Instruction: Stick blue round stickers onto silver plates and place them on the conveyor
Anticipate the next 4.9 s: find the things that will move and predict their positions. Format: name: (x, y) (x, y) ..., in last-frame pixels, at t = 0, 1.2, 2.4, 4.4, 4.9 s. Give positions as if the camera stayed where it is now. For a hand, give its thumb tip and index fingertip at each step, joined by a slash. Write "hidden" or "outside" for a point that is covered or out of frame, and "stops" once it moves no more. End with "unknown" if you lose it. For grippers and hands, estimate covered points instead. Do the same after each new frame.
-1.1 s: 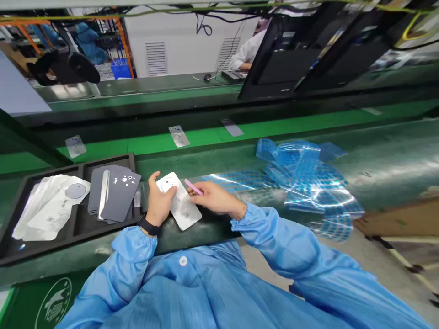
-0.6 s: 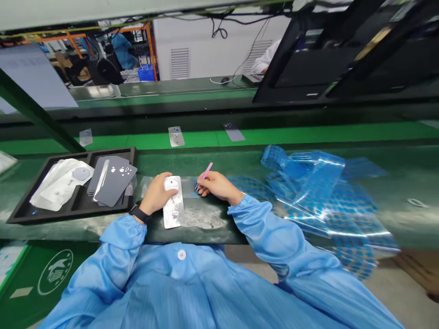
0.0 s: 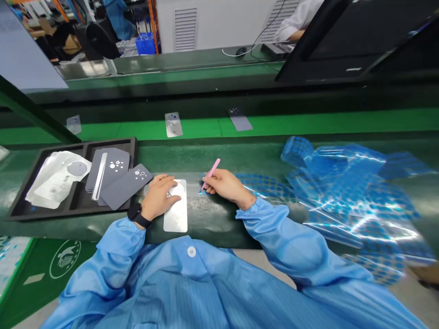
pink tweezers: (210, 175) (194, 171) (194, 172) (195, 149) (159, 124)
silver phone back plate: (176, 205) (168, 197) (168, 196) (173, 173) (187, 117)
silver phone back plate: (239, 119) (239, 119) (239, 119) (239, 119) (161, 118)
blue round sticker: (201, 193) (182, 190) (183, 190) hidden hidden
left hand: (178, 198)/(177, 186) (183, 205)/(180, 193) (184, 205)/(181, 193) (180, 195)/(171, 180) (155, 194)/(159, 190)
right hand: (201, 180)/(203, 184) (185, 178)/(186, 182) (185, 178)/(185, 183) (191, 160)/(191, 158) (160, 134)/(167, 130)

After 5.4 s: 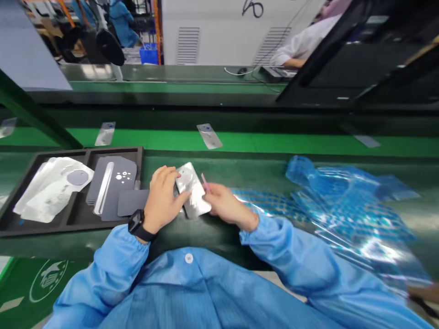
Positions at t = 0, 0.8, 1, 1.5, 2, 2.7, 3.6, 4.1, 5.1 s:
pink tweezers: (204, 183) (229, 175) (228, 175) (230, 177) (217, 180) (214, 181) (214, 181) (213, 180) (198, 208)
silver phone back plate: (193, 189) (198, 218) stops
blue round sticker: hidden hidden hidden (215, 195) (202, 198) (200, 199) (200, 198) hidden hidden
left hand: (183, 193)/(179, 179) (197, 213)/(204, 200) (198, 214)/(204, 201) (199, 216)/(201, 198) (200, 219)/(197, 199) (201, 219)/(197, 202) (201, 219)/(197, 203) (201, 219)/(200, 204) (199, 219)/(196, 202)
right hand: (201, 193)/(195, 196) (213, 179)/(217, 182) (214, 180)/(217, 183) (213, 180)/(218, 187) (204, 186)/(207, 191) (201, 187)/(205, 192) (202, 187)/(204, 192) (202, 188)/(203, 191) (204, 207)/(199, 206)

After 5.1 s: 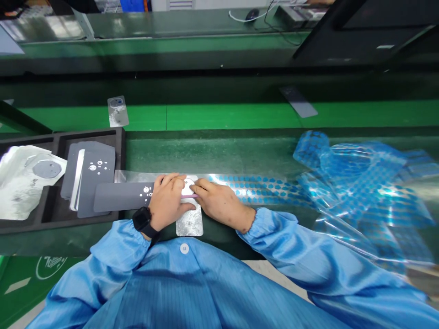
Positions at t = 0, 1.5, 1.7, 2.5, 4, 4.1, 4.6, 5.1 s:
pink tweezers: (190, 196) (237, 144) (245, 144) (242, 148) (221, 165) (222, 165) (205, 169) (205, 167)
silver phone back plate: (117, 111) (90, 81) (33, 116) stops
silver phone back plate: (189, 207) (125, 109) stops
silver and grey phone back plate: (124, 196) (124, 196) (124, 196) (136, 216) (192, 214) (191, 212) (184, 212) (183, 209)
left hand: (191, 207)/(186, 190) (101, 111)/(93, 102) (76, 102)/(74, 97) (141, 202)/(148, 182) (181, 189)/(182, 179) (182, 194)/(181, 180) (187, 209)/(188, 187) (187, 210)/(187, 191)
right hand: (196, 195)/(191, 193) (225, 152)/(222, 152) (229, 153)/(226, 152) (223, 159)/(223, 157) (206, 170)/(211, 176) (207, 169)/(213, 175) (190, 175)/(195, 183) (192, 174)/(195, 181)

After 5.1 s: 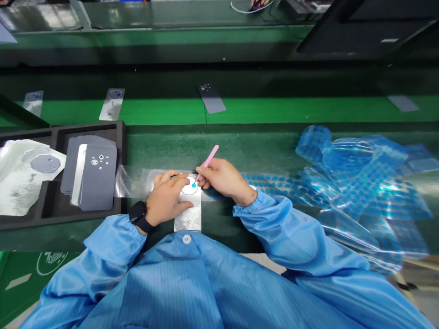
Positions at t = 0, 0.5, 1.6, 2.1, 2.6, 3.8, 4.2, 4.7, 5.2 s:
pink tweezers: (208, 162) (206, 163) (191, 200) (193, 194) (197, 152) (217, 153) (224, 162) (221, 164) (216, 160)
silver and grey phone back plate: (188, 203) (189, 204) (188, 204) (188, 207) (198, 190) (193, 91) stops
silver phone back plate: (211, 98) (211, 98) (211, 98) (211, 98) (211, 98) (177, 183) (187, 202) stops
left hand: (190, 205)/(190, 187) (189, 204)/(191, 187) (191, 203)/(188, 188) (191, 203)/(187, 188) (195, 196)/(184, 174) (173, 172)/(160, 151) (181, 187)/(184, 165) (184, 192)/(187, 178) (188, 197)/(189, 181)
right hand: (195, 169)/(198, 177) (195, 170)/(198, 176) (199, 195)/(194, 192) (198, 193)/(193, 190) (196, 159)/(194, 154) (210, 169)/(210, 172) (209, 168)/(213, 173) (209, 171)/(210, 174) (201, 165)/(207, 172)

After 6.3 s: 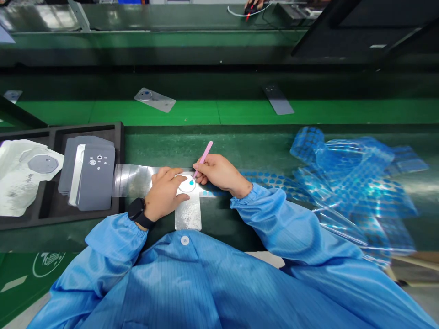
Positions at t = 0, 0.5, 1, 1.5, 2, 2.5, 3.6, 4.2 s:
pink tweezers: (203, 159) (203, 160) (212, 157) (195, 193) (195, 186) (190, 78) (231, 97) (226, 164)
silver phone back plate: (187, 201) (188, 201) (188, 201) (188, 201) (188, 203) (175, 110) (135, 91) (135, 91)
silver phone back plate: (279, 100) (279, 100) (279, 100) (279, 100) (279, 100) (279, 100) (212, 109) (190, 210)
left hand: (186, 197)/(188, 181) (185, 197)/(188, 182) (185, 195)/(191, 186) (186, 194)/(185, 184) (187, 197)/(185, 181) (125, 126)/(128, 111) (164, 147)/(156, 132) (180, 184)/(186, 170)
right hand: (191, 167)/(195, 172) (192, 167)/(194, 173) (200, 165)/(200, 169) (195, 191)/(192, 187) (194, 189)/(190, 181) (180, 103)/(183, 96) (221, 118)/(214, 122) (216, 166)/(216, 174)

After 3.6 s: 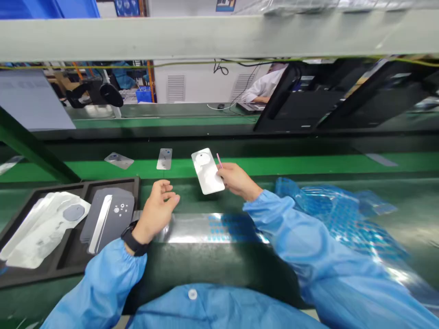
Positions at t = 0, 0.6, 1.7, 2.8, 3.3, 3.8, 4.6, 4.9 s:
pink tweezers: (219, 162) (225, 211) (219, 215) (205, 209) (205, 209) (209, 216) (197, 247) (197, 248)
silver phone back plate: (208, 171) (200, 253) (194, 250) stops
blue round sticker: hidden hidden (209, 235) (196, 231) (196, 231) (195, 231) hidden hidden
left hand: (176, 196)/(170, 185) (188, 230)/(192, 216) (190, 245)/(194, 230) (191, 245)/(191, 237) (190, 244)/(195, 237) (190, 245)/(194, 237) (191, 244)/(192, 232) (191, 243)/(190, 232)
right hand: (215, 175)/(211, 177) (217, 212)/(218, 220) (206, 218)/(209, 227) (196, 216)/(198, 222) (195, 217)/(198, 223) (206, 221)/(202, 224) (205, 240)/(198, 241) (204, 241)/(196, 236)

